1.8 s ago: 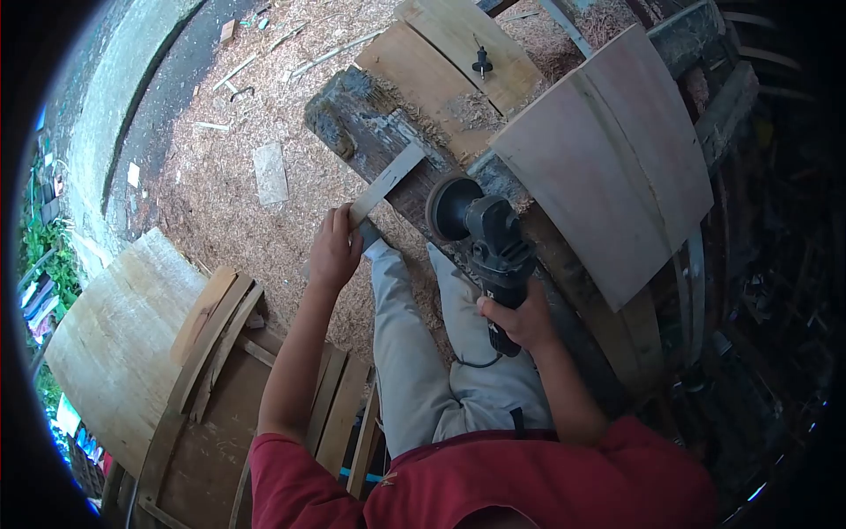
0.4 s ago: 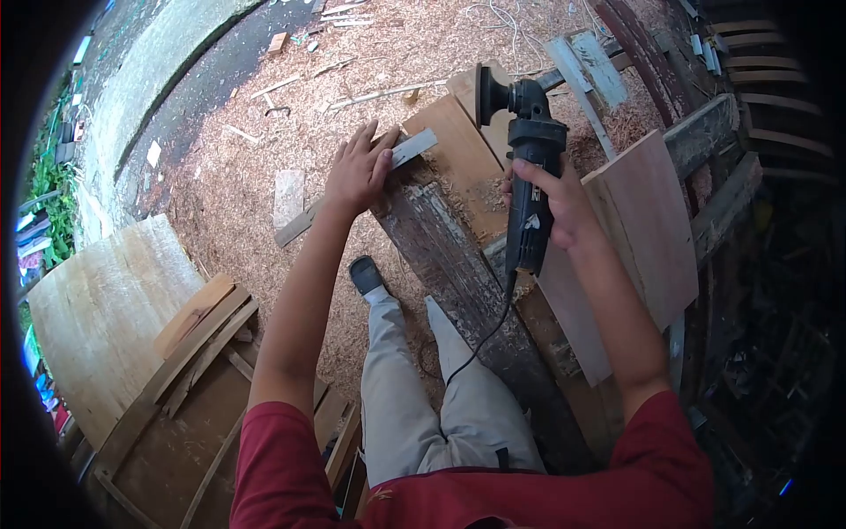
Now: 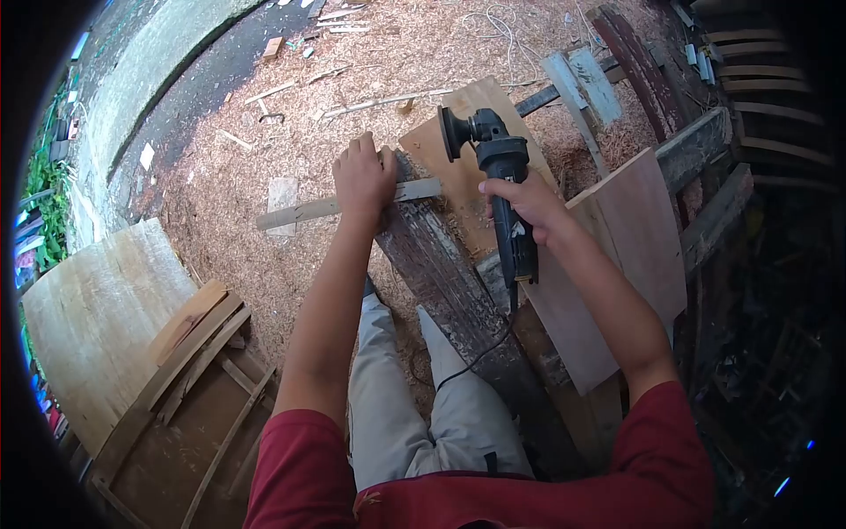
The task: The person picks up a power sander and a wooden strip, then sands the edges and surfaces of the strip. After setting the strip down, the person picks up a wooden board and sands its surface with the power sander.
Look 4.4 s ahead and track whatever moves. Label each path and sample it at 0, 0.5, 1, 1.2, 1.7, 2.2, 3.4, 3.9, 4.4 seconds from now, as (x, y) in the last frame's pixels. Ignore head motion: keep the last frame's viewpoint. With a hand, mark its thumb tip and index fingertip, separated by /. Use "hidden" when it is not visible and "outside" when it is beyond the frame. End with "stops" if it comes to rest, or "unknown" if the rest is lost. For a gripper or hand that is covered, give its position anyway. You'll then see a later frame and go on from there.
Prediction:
black corded disc sander: (504, 167) (492, 171) (485, 161) (484, 164) (486, 169) stops
narrow wooden strip: (348, 204) (339, 207) (345, 201) (344, 201) (334, 190) stops
left hand: (381, 148)/(367, 139) (362, 132)/(362, 156) (363, 129)/(362, 142) (366, 127)/(364, 139) (363, 128)/(360, 131) (367, 130)/(364, 138) stops
right hand: (480, 187)/(489, 183) (475, 190)/(482, 191) (473, 180)/(478, 179) (473, 186)/(478, 184) (475, 188)/(480, 187) (466, 194)/(475, 198) stops

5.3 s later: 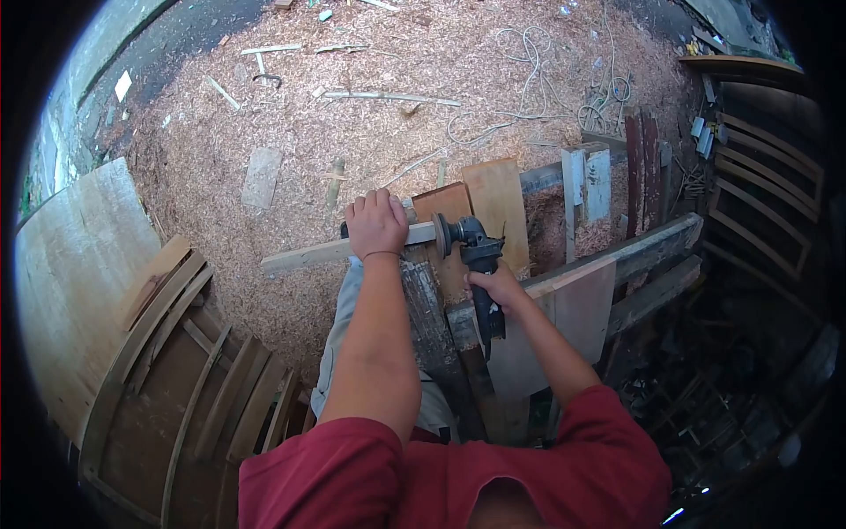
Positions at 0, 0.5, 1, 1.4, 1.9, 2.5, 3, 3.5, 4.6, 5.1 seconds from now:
black corded disc sander: (482, 259) (482, 260) (481, 262) (481, 264) (482, 264) (481, 262) (481, 262) (481, 266) (503, 310) (482, 356)
left hand: (393, 199)/(387, 202) (393, 199)/(387, 202) (392, 199)/(387, 202) (393, 199)/(388, 202) (393, 199)/(387, 203) (392, 199)/(387, 203) (392, 199)/(387, 203) (392, 198)/(387, 202) (394, 196)/(387, 202) (392, 245)/(384, 239)
right hand: (467, 278)/(471, 274) (467, 279)/(471, 275) (467, 280)/(472, 277) (466, 282)/(471, 280) (466, 283)/(470, 281) (467, 280)/(470, 277) (466, 281)/(470, 277) (466, 284)/(470, 280) (480, 317)/(483, 315) (462, 363)/(464, 357)

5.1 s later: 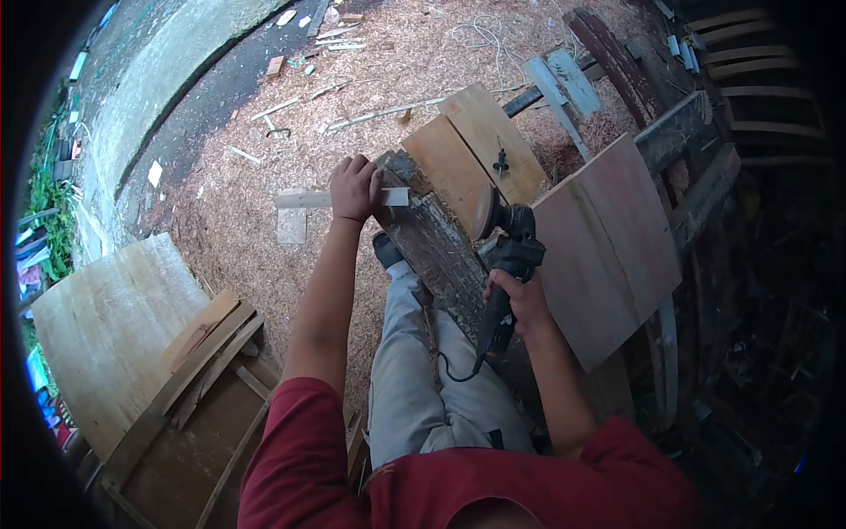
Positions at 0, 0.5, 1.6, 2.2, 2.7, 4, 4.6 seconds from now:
black corded disc sander: (516, 261) (537, 331) outside outside (370, 525) (551, 258) (506, 166)
narrow wooden strip: (341, 198) (310, 288) outside (213, 513) (223, 504) (315, 237) (356, 195)
left hand: (383, 172)/(376, 172) (241, 280)/(305, 268) outside (188, 509)/(202, 498) (176, 483)/(186, 478) (381, 211)/(376, 184) (399, 157)/(394, 143)
right hand: (493, 273)/(496, 271) (510, 351)/(513, 338) outside (358, 526)/(385, 527) (357, 520)/(385, 525) (524, 288)/(535, 271) (489, 177)/(497, 180)

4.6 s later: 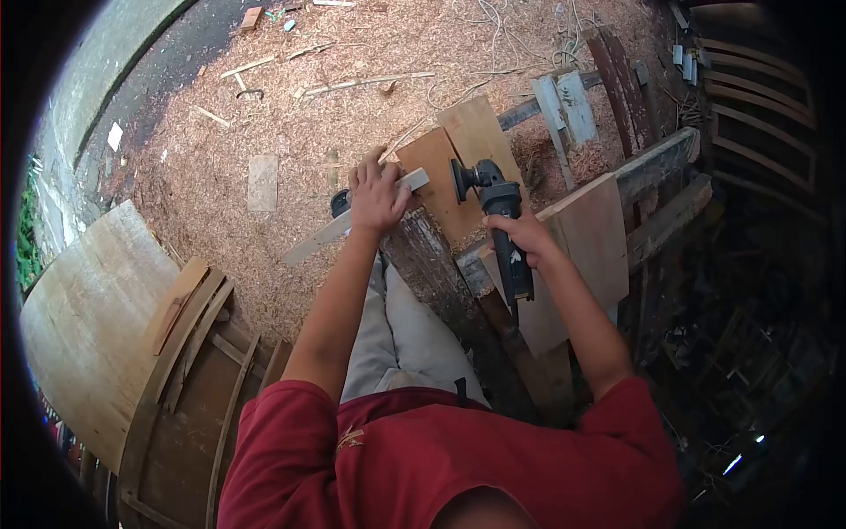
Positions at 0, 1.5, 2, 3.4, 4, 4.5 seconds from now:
black corded disc sander: (501, 209) (486, 200) (482, 204) stops
left hand: (400, 181)/(394, 165) (395, 163)/(376, 140) (395, 165)/(378, 148) unknown

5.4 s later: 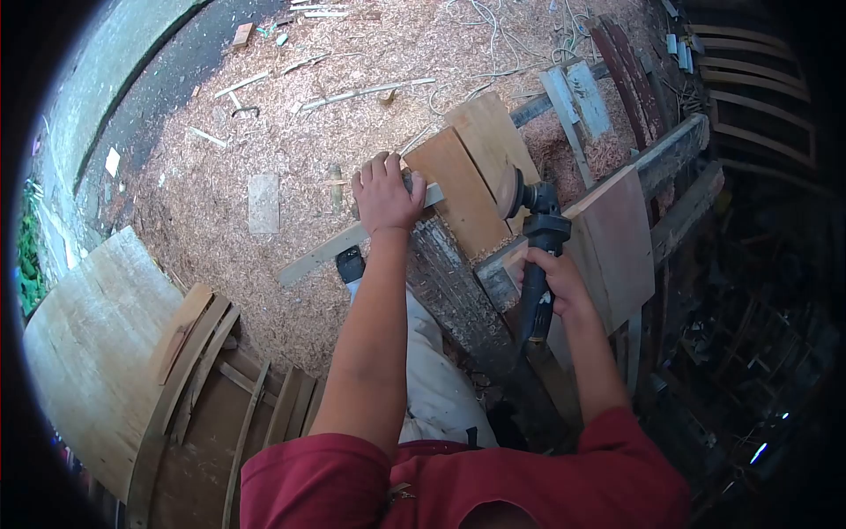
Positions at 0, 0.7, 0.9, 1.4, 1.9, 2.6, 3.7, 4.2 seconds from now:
black corded disc sander: (545, 238) (530, 318) (535, 322) (530, 327) (510, 305) (469, 250) (443, 233) (427, 233)
narrow wooden strip: (361, 231) (363, 198) (363, 201) (309, 198) (386, 195) (400, 210) (389, 212) (399, 201)
left hand: (420, 174)/(397, 159) (436, 250)/(434, 230) (416, 259)/(421, 248) (249, 216)/(227, 179) (324, 254)/(324, 251) (332, 236)/(332, 236) (367, 263)/(346, 235) (367, 239)/(355, 228)
right hand: (526, 252)/(525, 255) (511, 328)/(509, 326) (515, 331)/(515, 328) (508, 338)/(509, 333) (485, 321)/(501, 307) (458, 279)/(490, 251) (437, 264)/(474, 231) (428, 266)/(462, 232)

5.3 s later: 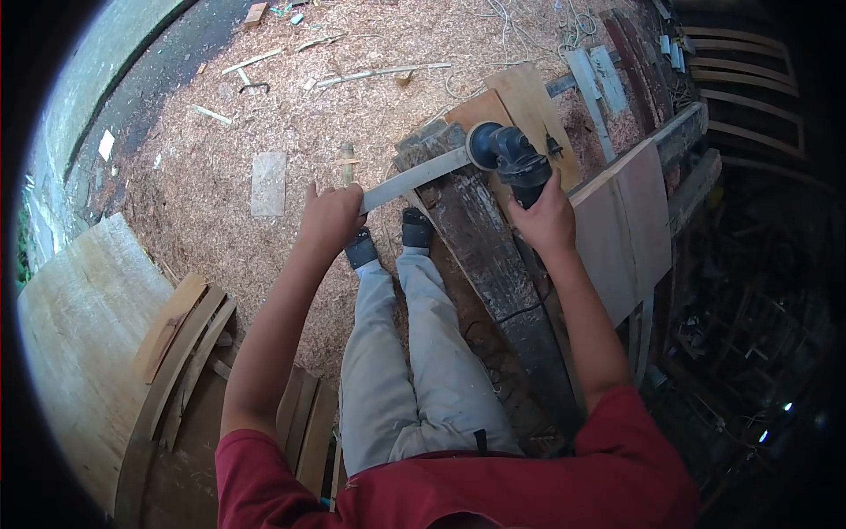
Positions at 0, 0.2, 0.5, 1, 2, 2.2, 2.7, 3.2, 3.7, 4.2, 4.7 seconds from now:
black corded disc sander: (520, 163) (527, 163) (520, 166) (480, 184) (446, 223) (459, 218) (522, 182) (471, 208) (487, 204) (554, 203) (550, 227)
narrow wooden strip: (428, 171) (425, 172) (424, 171) (423, 182) (435, 179) (436, 179) (429, 182) (427, 190) (426, 190) (423, 192) (445, 178)
left hand: (359, 216)/(351, 203) (357, 223)/(349, 208) (358, 221)/(349, 207) (367, 227)/(356, 213) (380, 229)/(368, 219) (378, 230)/(366, 219) (365, 231)/(354, 219) (365, 229)/(354, 219) (368, 235)/(355, 224) (373, 243)/(357, 225) (406, 224)/(395, 205)
right hand: (514, 198)/(549, 169) (519, 197)/(557, 171) (513, 203)/(547, 174) (479, 221)/(516, 181) (454, 258)/(478, 218) (463, 254)/(491, 213) (515, 217)/(550, 187) (476, 242)/(507, 204) (486, 242)/(521, 204) (538, 230)/(564, 211) (531, 252)/(561, 229)

